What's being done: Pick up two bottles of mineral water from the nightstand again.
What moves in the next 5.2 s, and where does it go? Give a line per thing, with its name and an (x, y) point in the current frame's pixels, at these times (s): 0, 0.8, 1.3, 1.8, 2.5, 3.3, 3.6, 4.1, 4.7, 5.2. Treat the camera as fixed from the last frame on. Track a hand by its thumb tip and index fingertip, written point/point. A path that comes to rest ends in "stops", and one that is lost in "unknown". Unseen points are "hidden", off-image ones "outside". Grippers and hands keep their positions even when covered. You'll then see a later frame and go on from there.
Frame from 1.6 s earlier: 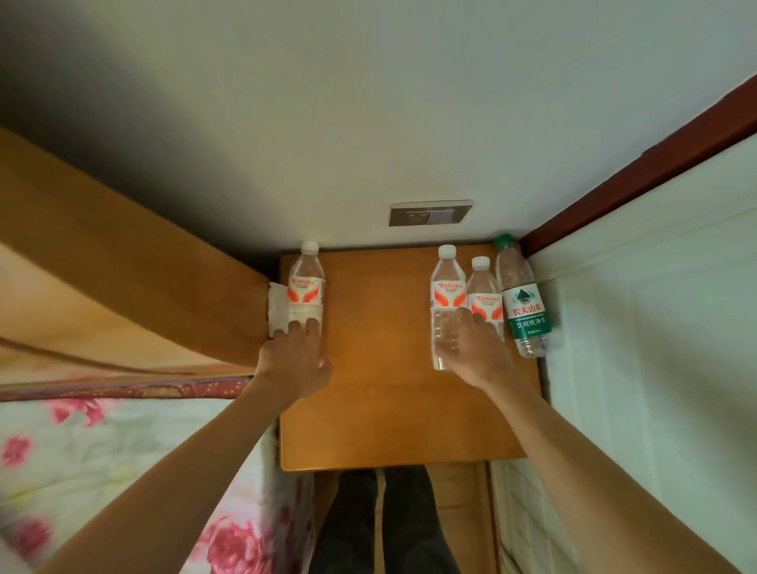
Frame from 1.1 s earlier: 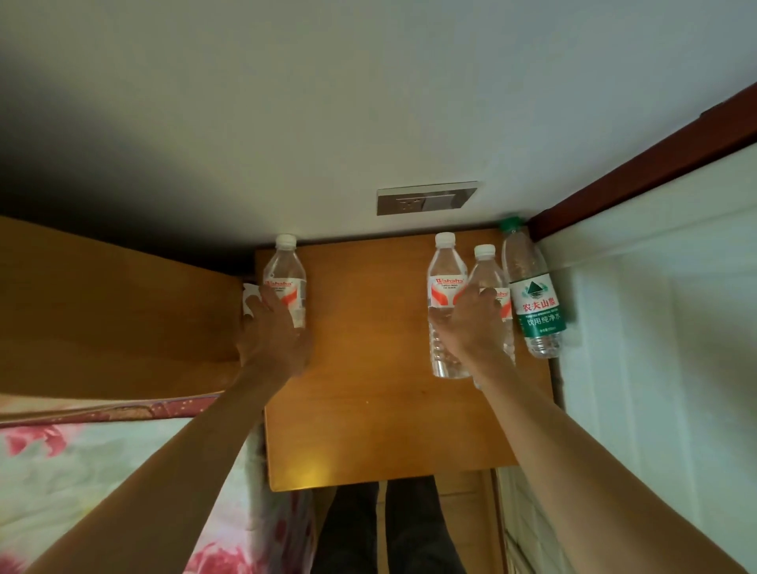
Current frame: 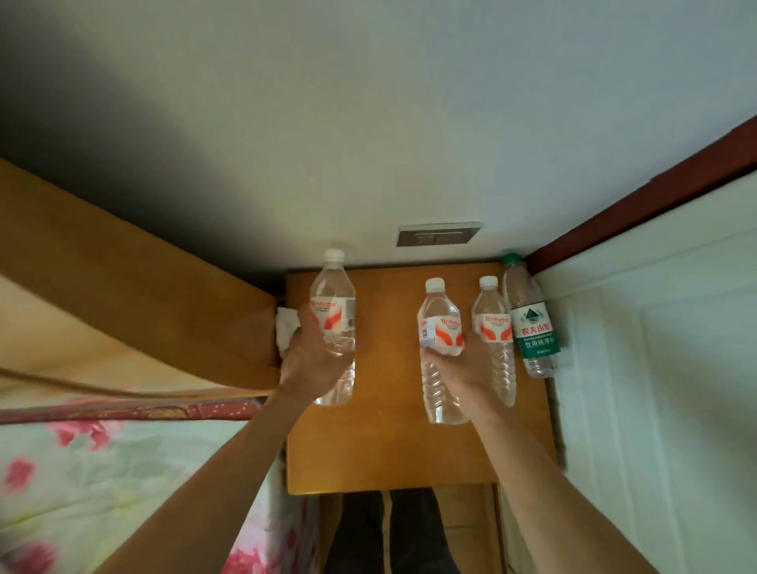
clear water bottle with red-and-white label: (332, 329) (264, 276) hidden hidden hidden hidden hidden hidden hidden hidden
clear water bottle with red-and-white label: (441, 352) (531, 274) hidden hidden hidden hidden hidden hidden hidden hidden
left hand: (355, 343)/(317, 307) (341, 318)/(259, 188) unknown
right hand: (421, 350)/(440, 341) (485, 285)/(541, 204) unknown

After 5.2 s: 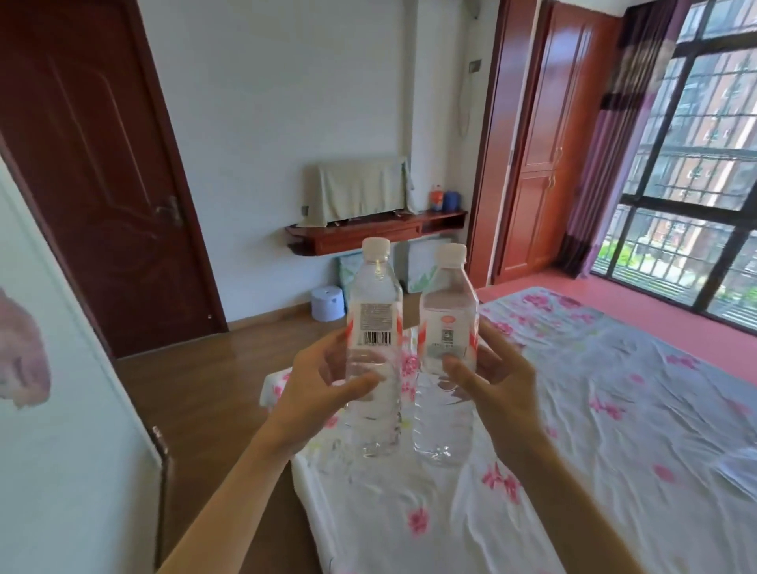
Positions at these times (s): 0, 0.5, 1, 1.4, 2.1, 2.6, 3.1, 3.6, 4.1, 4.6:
clear water bottle with red-and-white label: (374, 347) (293, 325) (230, 287) (192, 276) (175, 241) (176, 230) (170, 221) (167, 208) (175, 199) (188, 190)
clear water bottle with red-and-white label: (447, 353) (347, 323) (271, 286) (227, 268) (206, 234) (206, 227) (196, 220) (191, 207) (196, 199) (208, 191)
left hand: (380, 375)/(373, 330) (298, 340)/(295, 313) (228, 300)/(233, 279) (191, 285)/(198, 269) (177, 247)/(176, 235) (181, 237)/(174, 225) (175, 226)/(168, 216) (169, 212)/(166, 206) (177, 202)/(174, 198) (191, 193)/(187, 190)
right hand: (438, 360)/(460, 314) (341, 326)/(358, 291) (268, 287)/(279, 262) (225, 271)/(234, 250) (206, 234)/(211, 221) (204, 225)/(209, 215) (195, 218)/(200, 208) (189, 206)/(195, 198) (194, 197)/(199, 191) (207, 189)/(210, 183)

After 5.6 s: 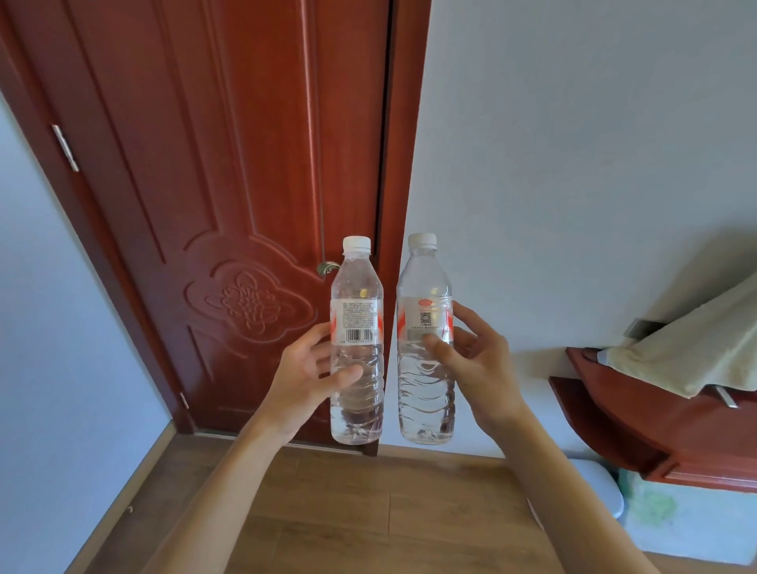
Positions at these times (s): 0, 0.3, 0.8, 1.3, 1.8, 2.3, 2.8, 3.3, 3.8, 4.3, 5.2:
clear water bottle with red-and-white label: (356, 341) (325, 307) (278, 256) (212, 241) (146, 232) (51, 222) outside outside outside outside outside
clear water bottle with red-and-white label: (425, 338) (389, 301) (325, 245) (262, 230) (190, 216) (103, 204) (13, 180) outside outside outside outside
left hand: (363, 372)/(354, 329) (332, 331)/(323, 298) (287, 272)/(272, 250) (229, 251)/(201, 236) (159, 240)/(136, 229) (71, 233)/(41, 218) outside outside outside outside outside
right hand: (425, 340)/(434, 302) (385, 299)/(395, 272) (325, 242)/(325, 221) (266, 226)/(259, 211) (191, 214)/(185, 201) (105, 206)/(98, 186) (12, 176)/outside outside outside outside outside

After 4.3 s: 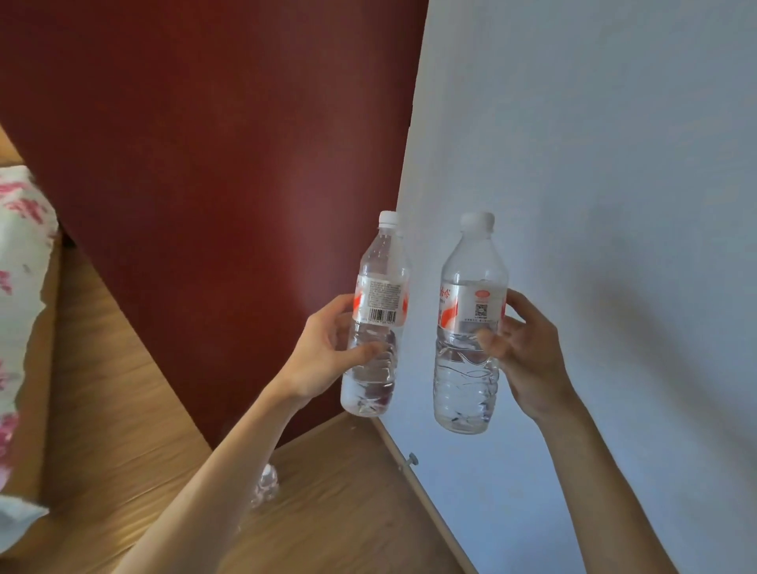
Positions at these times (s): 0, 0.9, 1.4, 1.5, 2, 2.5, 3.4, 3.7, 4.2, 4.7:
clear water bottle with red-and-white label: (377, 317) (317, 271) (303, 284) (295, 285) (268, 320) (261, 381) (289, 440) (294, 449) (302, 469) (296, 466)
clear water bottle with red-and-white label: (471, 324) (358, 261) (334, 275) (327, 275) (307, 314) (297, 372) (312, 433) (315, 439) (318, 452) (310, 454)
left hand: (384, 348)/(375, 306) (326, 295)/(304, 274) (312, 304)/(286, 290) (305, 307)/(279, 293) (282, 346)/(259, 330) (275, 409)/(255, 391) (298, 464)/(281, 441) (304, 468)/(289, 448) (309, 488)/(296, 473) (303, 478)/(292, 463)
right hand: (467, 331)/(477, 291) (361, 277)/(358, 252) (337, 291)/(328, 268) (330, 293)/(322, 271) (317, 334)/(309, 311) (306, 394)/(303, 370) (318, 454)/(317, 428) (322, 459)/(315, 435) (329, 466)/(318, 448) (319, 469)/(309, 449)

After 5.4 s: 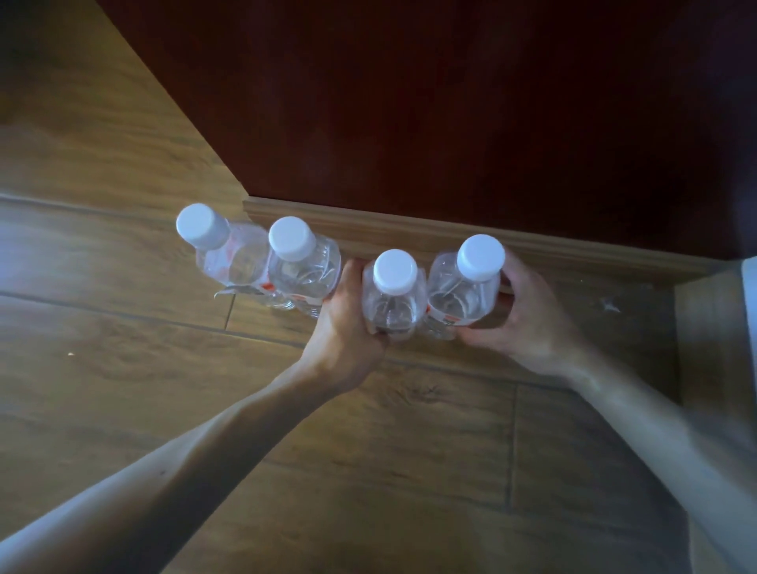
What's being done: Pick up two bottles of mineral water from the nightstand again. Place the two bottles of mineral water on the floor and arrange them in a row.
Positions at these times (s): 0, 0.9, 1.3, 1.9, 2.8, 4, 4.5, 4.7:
clear water bottle with red-and-white label: (462, 288) (452, 301) (454, 297) (454, 297) (454, 297) (454, 297) (454, 297) hidden
left hand: (394, 330)/(376, 273) (409, 326)/(395, 277) (392, 399)/(368, 367) outside/(41, 565) unknown
right hand: (449, 336)/(458, 266) (447, 343)/(453, 275) (456, 383)/(475, 317) outside/(571, 572) unknown

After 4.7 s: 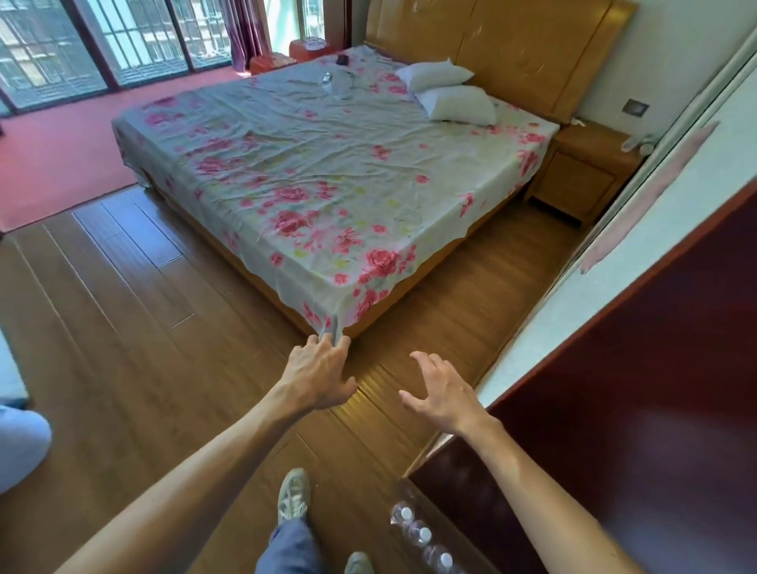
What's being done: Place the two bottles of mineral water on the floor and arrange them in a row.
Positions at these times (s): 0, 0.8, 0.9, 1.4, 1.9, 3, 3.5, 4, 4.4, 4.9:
left hand: (359, 374)/(348, 333) (360, 243)/(359, 224) (362, 237)/(363, 219) (399, 208)/(400, 196) (447, 172)/(446, 159) (501, 144)/(504, 137) (525, 132)/(527, 128) (565, 120)/(565, 116) (576, 114)/(575, 110) (586, 104)/(585, 102)
right hand: (398, 387)/(412, 348) (396, 267)/(416, 250) (396, 257)/(417, 241) (427, 223)/(444, 210) (476, 200)/(489, 191) (522, 153)/(535, 150) (546, 142)/(558, 138) (588, 126)/(600, 124) (599, 123)/(611, 121) (611, 111)/(622, 110)

